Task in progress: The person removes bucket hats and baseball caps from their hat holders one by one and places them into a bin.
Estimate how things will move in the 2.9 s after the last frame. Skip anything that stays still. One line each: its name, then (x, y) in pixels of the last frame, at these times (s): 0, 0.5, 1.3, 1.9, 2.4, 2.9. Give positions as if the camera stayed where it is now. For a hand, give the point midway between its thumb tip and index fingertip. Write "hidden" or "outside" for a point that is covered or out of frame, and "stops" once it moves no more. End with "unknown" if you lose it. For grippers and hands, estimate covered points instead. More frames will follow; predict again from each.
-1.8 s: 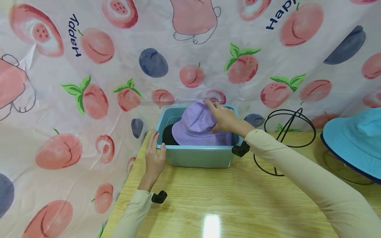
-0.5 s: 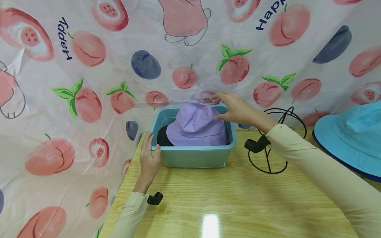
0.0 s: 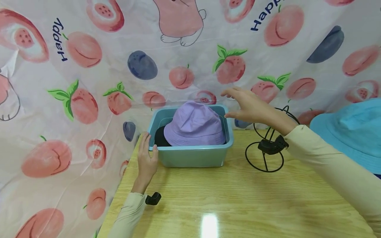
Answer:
right hand: (224, 106) (242, 104) (272, 100) (292, 101) (307, 101) (318, 105)

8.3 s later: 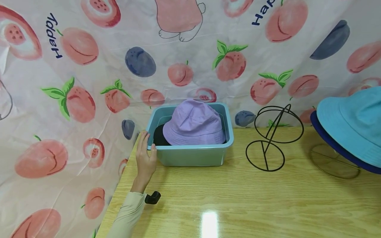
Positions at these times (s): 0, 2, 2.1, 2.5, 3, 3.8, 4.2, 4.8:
light blue bucket hat: hidden hidden hidden hidden hidden (254, 83) (236, 88) (212, 100)

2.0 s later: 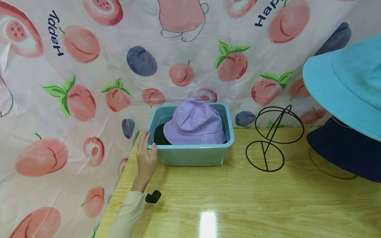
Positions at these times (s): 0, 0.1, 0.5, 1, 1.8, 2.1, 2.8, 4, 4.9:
light blue bucket hat: hidden hidden hidden hidden (256, 84) (239, 88) (214, 101) (192, 118) (193, 109)

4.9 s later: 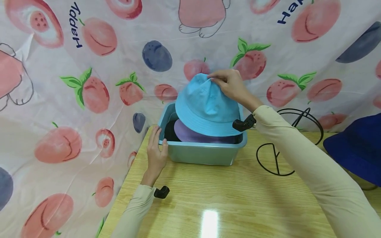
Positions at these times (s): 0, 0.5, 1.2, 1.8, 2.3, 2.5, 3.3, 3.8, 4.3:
light blue bucket hat: (207, 107) (205, 119) stops
right hand: (209, 79) (200, 99) (205, 99) (215, 100) (236, 100) (246, 100) (278, 99) (304, 103) (327, 105)

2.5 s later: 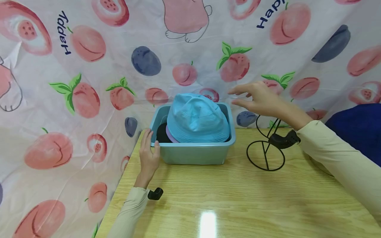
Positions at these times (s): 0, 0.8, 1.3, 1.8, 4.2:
right hand: (230, 99) (260, 98) (283, 100) (304, 101) unknown

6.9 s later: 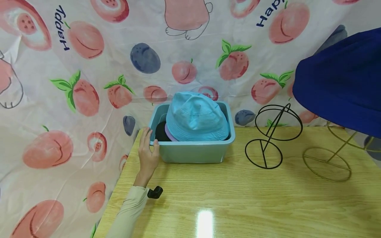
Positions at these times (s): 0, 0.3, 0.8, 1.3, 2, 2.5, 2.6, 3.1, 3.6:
navy blue bucket hat: hidden hidden (284, 76) (247, 82) (203, 98) (196, 103) (198, 95) (200, 103) (196, 115)

